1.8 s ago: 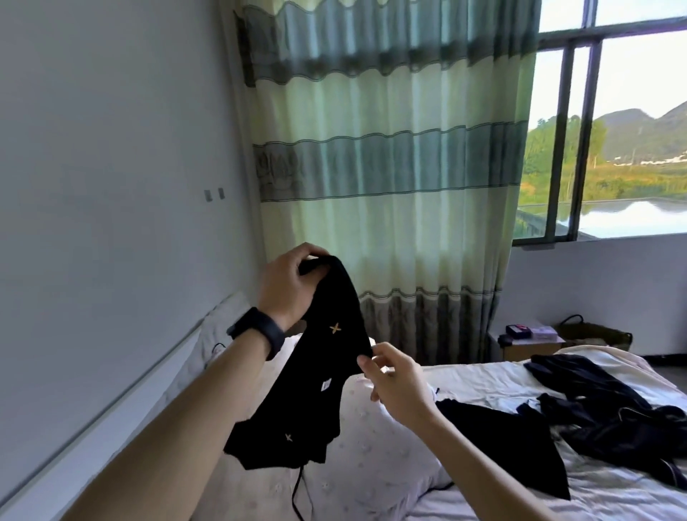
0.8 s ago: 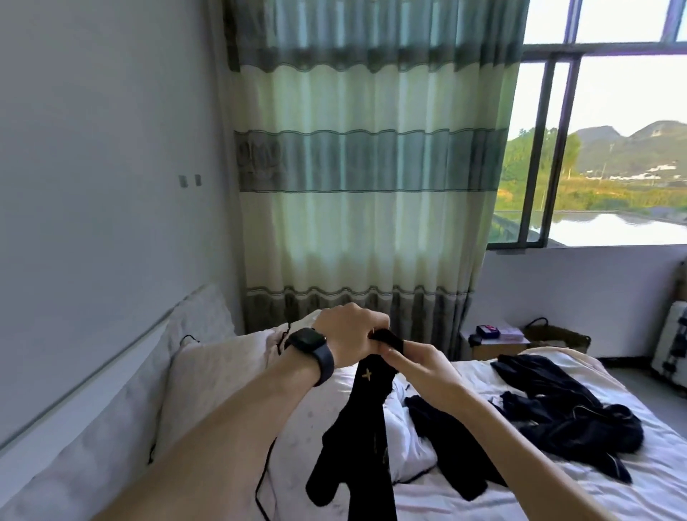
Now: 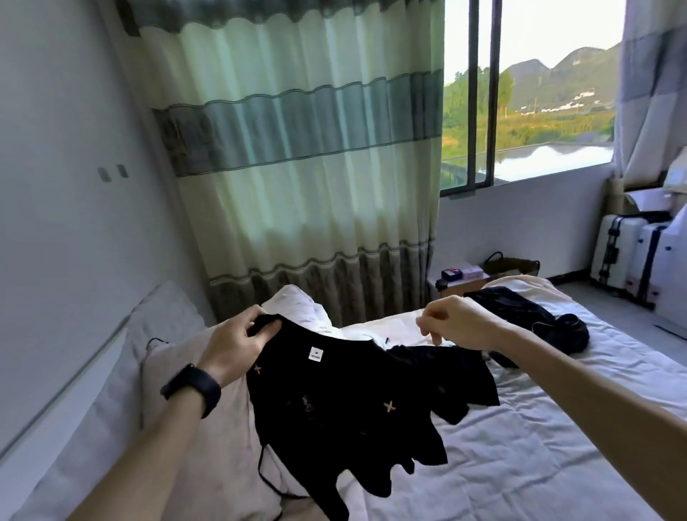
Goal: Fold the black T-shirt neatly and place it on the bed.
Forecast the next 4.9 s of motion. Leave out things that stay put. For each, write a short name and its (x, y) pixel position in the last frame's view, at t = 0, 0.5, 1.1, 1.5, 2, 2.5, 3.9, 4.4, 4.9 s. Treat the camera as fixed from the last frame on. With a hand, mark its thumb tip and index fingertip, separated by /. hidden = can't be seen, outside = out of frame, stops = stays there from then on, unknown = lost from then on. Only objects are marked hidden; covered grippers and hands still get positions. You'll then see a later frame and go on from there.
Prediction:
black T-shirt with gold lettering: (338, 403) (265, 423) (337, 492) outside outside outside outside outside outside
left hand: (279, 321)/(273, 329) (273, 309)/(271, 310) (246, 458)/(223, 473) outside outside (303, 518)/(299, 510) outside outside outside
right hand: (417, 320)/(424, 334) (296, 435)/(303, 413) (418, 398)/(407, 396) (517, 505)/(515, 510) outside (423, 510)/(431, 481) outside outside outside

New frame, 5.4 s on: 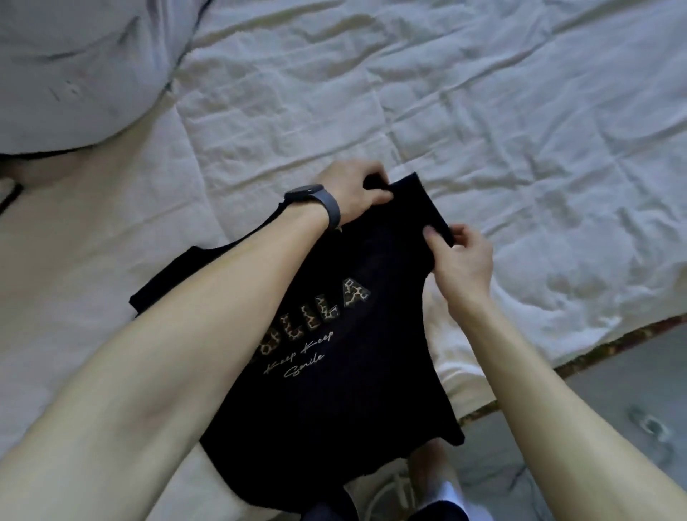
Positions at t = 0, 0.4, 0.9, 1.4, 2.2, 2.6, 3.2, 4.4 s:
black T-shirt with gold lettering: (327, 354) (338, 352) (365, 347) (323, 350) (250, 394) (255, 383) (256, 382) (295, 367)
left hand: (391, 197)/(384, 187) (407, 211)/(398, 196) (418, 204)/(415, 193) (274, 353)/(254, 318) (98, 376)/(106, 386) (140, 383)/(150, 385) (136, 376)/(149, 384) (199, 372)/(200, 371)
right hand: (428, 225)/(431, 232) (413, 249)/(429, 269) (441, 259)/(450, 271) (345, 302)/(329, 283) (123, 315)/(117, 313) (105, 336)/(110, 326) (140, 317)/(135, 299) (162, 299)/(169, 280)

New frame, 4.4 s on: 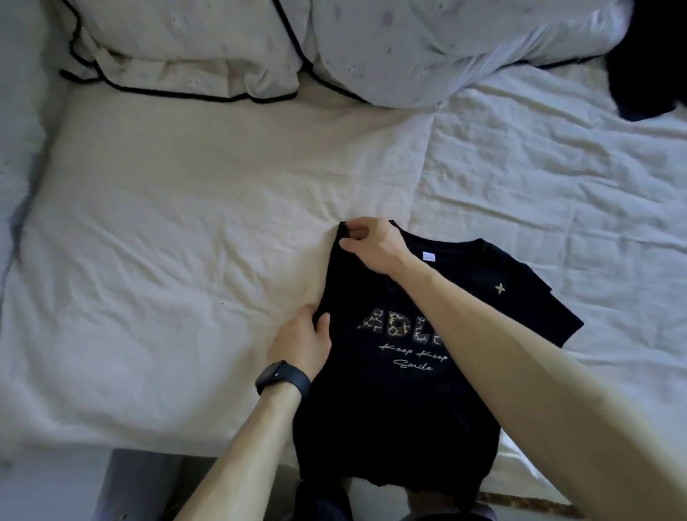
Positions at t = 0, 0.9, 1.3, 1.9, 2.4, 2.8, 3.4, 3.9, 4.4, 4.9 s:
black T-shirt with gold lettering: (403, 360) (443, 365) (466, 370) (469, 365) (468, 365) (441, 362) (419, 363) (429, 364) stops
left hand: (325, 311)/(317, 310) (496, 308)/(507, 266) (539, 312)/(544, 305) (567, 311)/(567, 307) (492, 294)/(524, 311) (524, 276)/(488, 251) (498, 280)/(484, 259) (540, 274)/(520, 265) (519, 298)/(490, 278) (512, 292)/(516, 256)
right hand: (341, 240)/(345, 229) (536, 358)/(556, 365) (533, 362)/(535, 373) (527, 358)/(538, 372) (500, 389)/(521, 379) (516, 363)/(486, 372) (492, 360)/(481, 365) (500, 360)/(495, 371) (479, 356)/(474, 370) (511, 373)/(512, 382)

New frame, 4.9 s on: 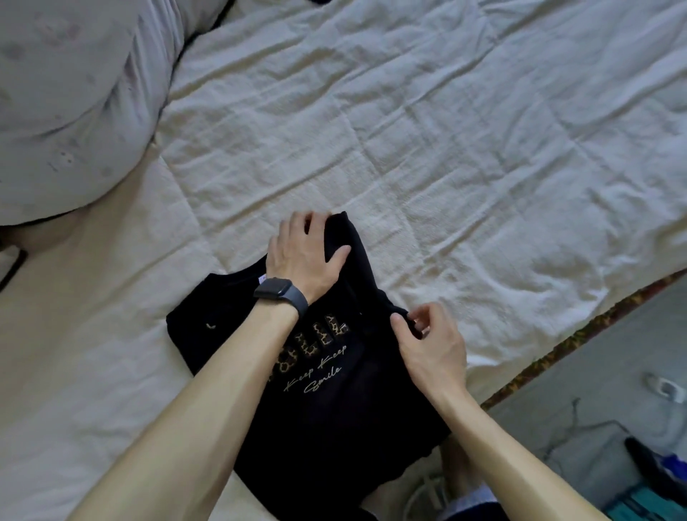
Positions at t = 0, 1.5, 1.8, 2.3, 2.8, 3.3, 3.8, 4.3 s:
black T-shirt with gold lettering: (322, 371) (323, 370) (332, 381) (330, 385) (332, 395) (351, 426) (387, 502) (336, 444)
left hand: (345, 245)/(324, 212) (309, 490)/(293, 494) outside outside outside outside outside outside
right hand: (395, 315)/(406, 318) (432, 415)/(440, 407) (475, 422)/(478, 420) (500, 432)/(502, 437) (493, 462)/(498, 453) (535, 472)/(537, 472) outside (478, 366)/(478, 379)

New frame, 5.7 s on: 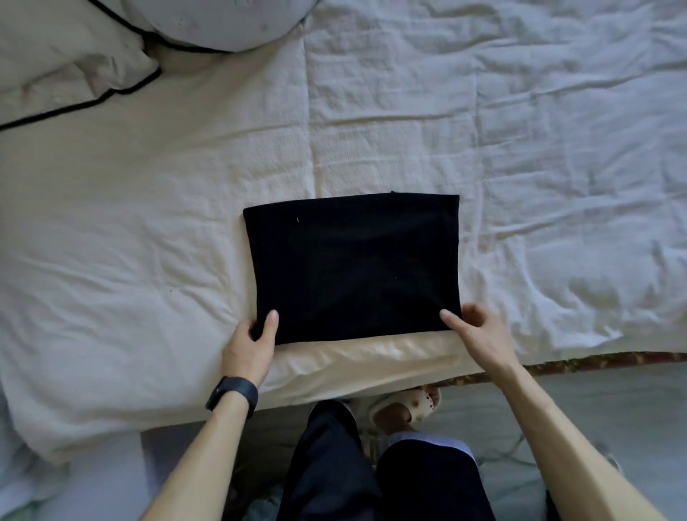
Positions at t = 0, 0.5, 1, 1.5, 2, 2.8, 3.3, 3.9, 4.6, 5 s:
black T-shirt with gold lettering: (356, 266) (361, 273) (353, 273) (353, 273) (353, 273) (349, 270) (355, 265) (315, 278) (312, 283) (311, 272)
left hand: (273, 311)/(265, 324) (247, 329)/(259, 349) (350, 294)/(341, 256) (341, 271)/(335, 235) (431, 333)/(423, 291) (436, 308)/(422, 298) (444, 324)/(438, 313) (263, 339)/(260, 337) (253, 339)/(253, 339) (261, 318)/(254, 324)
right hand: (441, 310)/(451, 323) (474, 309)/(479, 322) (360, 290)/(371, 257) (367, 274)/(376, 240) (472, 291)/(481, 256) (453, 219)/(446, 245) (446, 228)/(445, 227) (276, 228)/(279, 232) (242, 266)/(236, 244) (340, 308)/(359, 309)

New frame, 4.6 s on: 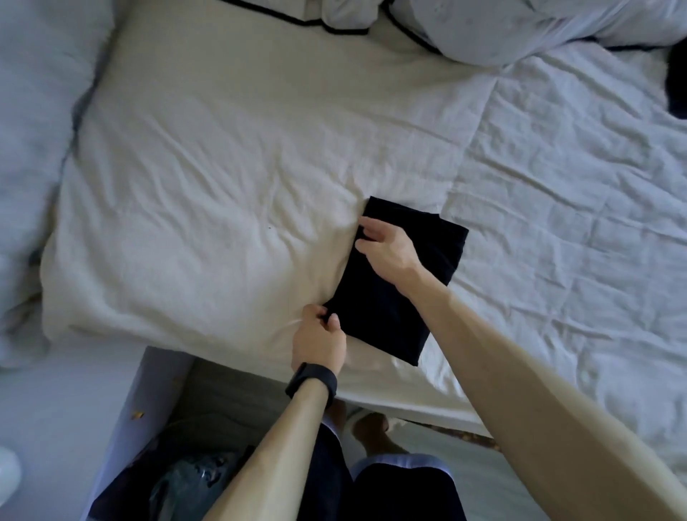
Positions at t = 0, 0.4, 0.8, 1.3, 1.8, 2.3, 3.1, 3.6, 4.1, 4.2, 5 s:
black T-shirt with gold lettering: (392, 288) (396, 278) (387, 282) (436, 354) (426, 350) (587, 392) hidden hidden hidden hidden outside
left hand: (328, 313)/(326, 313) (356, 300)/(333, 299) (341, 317)/(332, 319) (399, 409)/(382, 393) (463, 317)/(457, 301) (616, 356)/(639, 332) unknown
right hand: (360, 243)/(359, 220) (431, 327)/(438, 335) (433, 346)/(426, 359) (502, 411)/(499, 413) (491, 404)/(493, 402) outside unknown

